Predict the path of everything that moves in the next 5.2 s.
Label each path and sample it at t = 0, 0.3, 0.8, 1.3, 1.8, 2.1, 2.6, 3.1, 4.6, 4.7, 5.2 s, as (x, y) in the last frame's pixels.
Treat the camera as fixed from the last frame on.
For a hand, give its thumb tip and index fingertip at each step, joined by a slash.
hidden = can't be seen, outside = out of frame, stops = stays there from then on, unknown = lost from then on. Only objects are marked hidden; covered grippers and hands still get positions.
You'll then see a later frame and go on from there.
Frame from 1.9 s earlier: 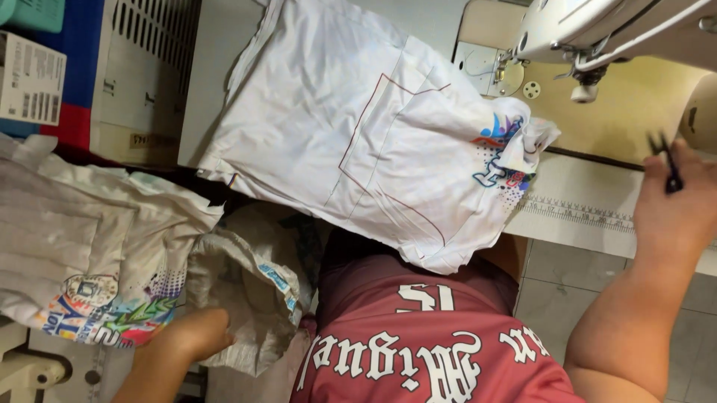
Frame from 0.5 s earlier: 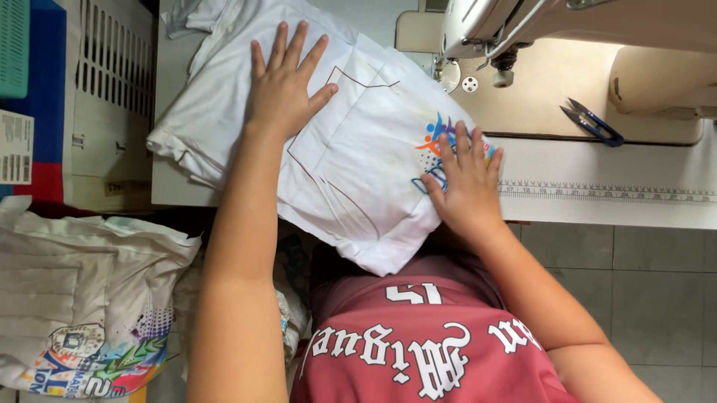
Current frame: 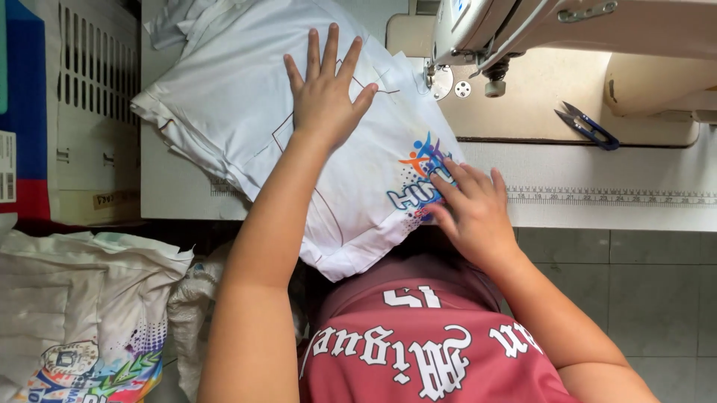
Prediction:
white fabric bag with colorful logo and red-trimmed pocket: (308, 134) (308, 131) (308, 127) (299, 127) (309, 125) (310, 116) (314, 111) (301, 111) (312, 106) stops
left hand: (374, 84)/(357, 38) (374, 85)/(358, 39) (368, 91)/(355, 40) (360, 88)/(339, 48) (386, 73)/(379, 28) (391, 75)/(400, 54) (398, 84)/(412, 60) (406, 85)/(415, 71) (422, 94)/(428, 87) (420, 89)/(424, 85) (402, 39)/(407, 34)
right hand: (429, 202)/(433, 171) (431, 105)/(423, 93) (457, 116)/(452, 115) (428, 174)/(430, 154) (445, 193)/(442, 166) (431, 203)/(427, 173) (438, 191)/(436, 162) (437, 108)/(430, 104) (451, 102)/(442, 97) stops

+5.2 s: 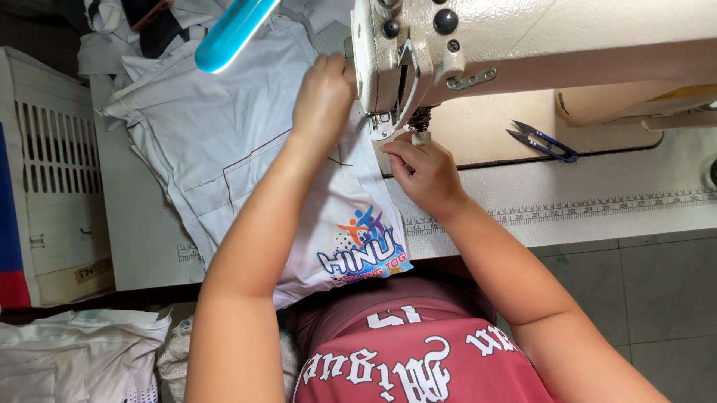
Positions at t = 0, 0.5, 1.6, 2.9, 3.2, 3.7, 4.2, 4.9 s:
white fabric bag with colorful logo and red-trimmed pocket: (263, 168) (265, 164) (294, 139) (302, 151) (301, 175) (292, 166) (297, 157) (300, 157)
left hand: (341, 89)/(345, 84) (314, 100)/(319, 86) (360, 99)/(371, 64) (244, 207)/(218, 188) (231, 242)/(218, 246) (227, 248)/(206, 243) (228, 247)/(208, 240) (225, 245)/(204, 236)
right hand: (396, 153)/(386, 148) (394, 189)/(387, 179) (390, 239)/(384, 203) (404, 256)/(399, 242) (399, 260)/(391, 257) (398, 267)/(389, 265) (402, 264)/(395, 261) (400, 262)/(395, 260)

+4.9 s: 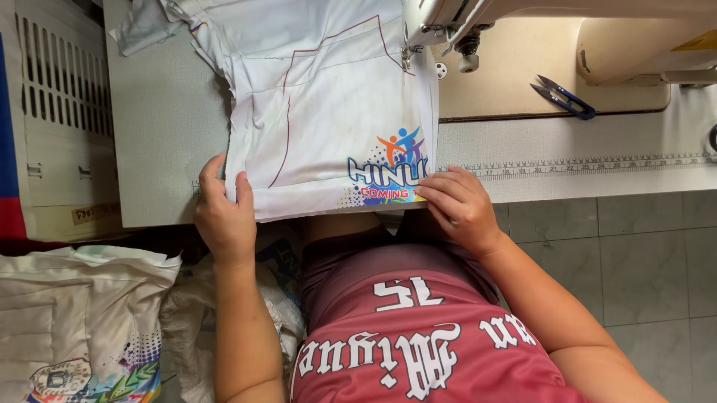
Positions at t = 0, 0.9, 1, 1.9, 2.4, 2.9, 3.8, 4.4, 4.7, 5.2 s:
white fabric bag with colorful logo and red-trimmed pocket: (327, 78) (315, 52) (315, 47) (305, 28) (307, 34) (303, 43) (284, 41) (291, 113) stops
left hand: (239, 175)/(219, 160) (225, 136)/(203, 115) (223, 131)/(202, 109) (219, 87)/(198, 63) (234, 108)/(215, 85) (248, 140)/(217, 110) (291, 71)/(275, 26) (235, 92)/(215, 112) (284, 103)/(272, 60) (336, 93)/(326, 44)
right hand: (422, 196)/(417, 192) (414, 149)/(408, 147) (414, 143)/(407, 139) (414, 85)/(408, 83) (419, 90)/(411, 80) (422, 84)/(416, 84) (318, 164)/(317, 156) (428, 193)/(418, 192) (425, 202)/(417, 198) (429, 187)/(409, 192)

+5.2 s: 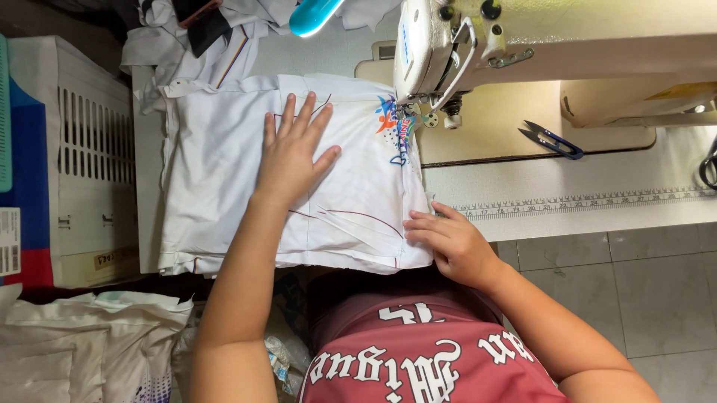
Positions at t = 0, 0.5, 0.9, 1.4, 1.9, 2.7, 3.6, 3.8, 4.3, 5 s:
white fabric bag with colorful logo and red-trimmed pocket: (294, 174) (290, 173) (287, 180) (291, 183) (291, 183) (292, 186) (292, 205) (297, 203) (302, 208) (309, 204)
left hand: (338, 148)/(328, 107) (336, 153)/(323, 110) (369, 142)/(358, 107) (386, 151)/(373, 103) (384, 149)/(368, 103) (309, 191)/(290, 149) (396, 237)/(400, 225) (399, 253)/(411, 245) (413, 216)/(415, 192) (329, 163)/(310, 127)
right hand: (426, 233)/(407, 238) (396, 178)/(392, 151) (404, 140)/(407, 112) (401, 149)/(410, 112) (400, 153)/(407, 109) (404, 283)/(397, 249) (430, 228)/(416, 219) (430, 260)/(417, 250) (434, 270)/(418, 265) (442, 265)/(422, 260)

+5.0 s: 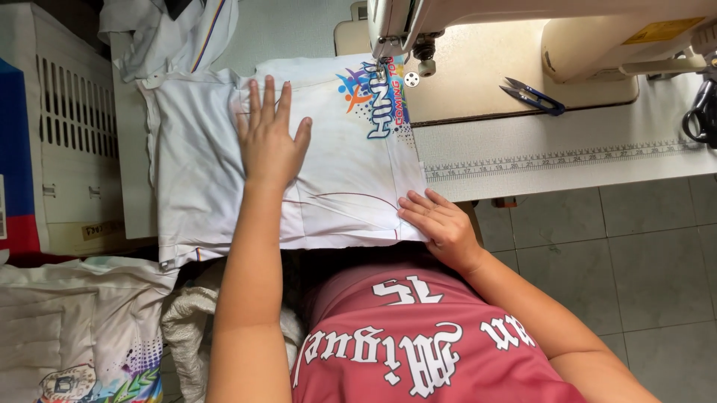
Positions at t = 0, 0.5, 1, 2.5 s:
white fabric bag with colorful logo and red-trimmed pocket: (286, 159) (285, 156) (282, 153) (254, 93)
left hand: (307, 120)/(286, 84) (297, 120)/(281, 84) (297, 118)/(280, 81) (279, 51)/(265, 16)
right hand: (420, 216)/(401, 212) (421, 215)/(404, 213) (419, 214)/(402, 212) (416, 146)/(384, 141)

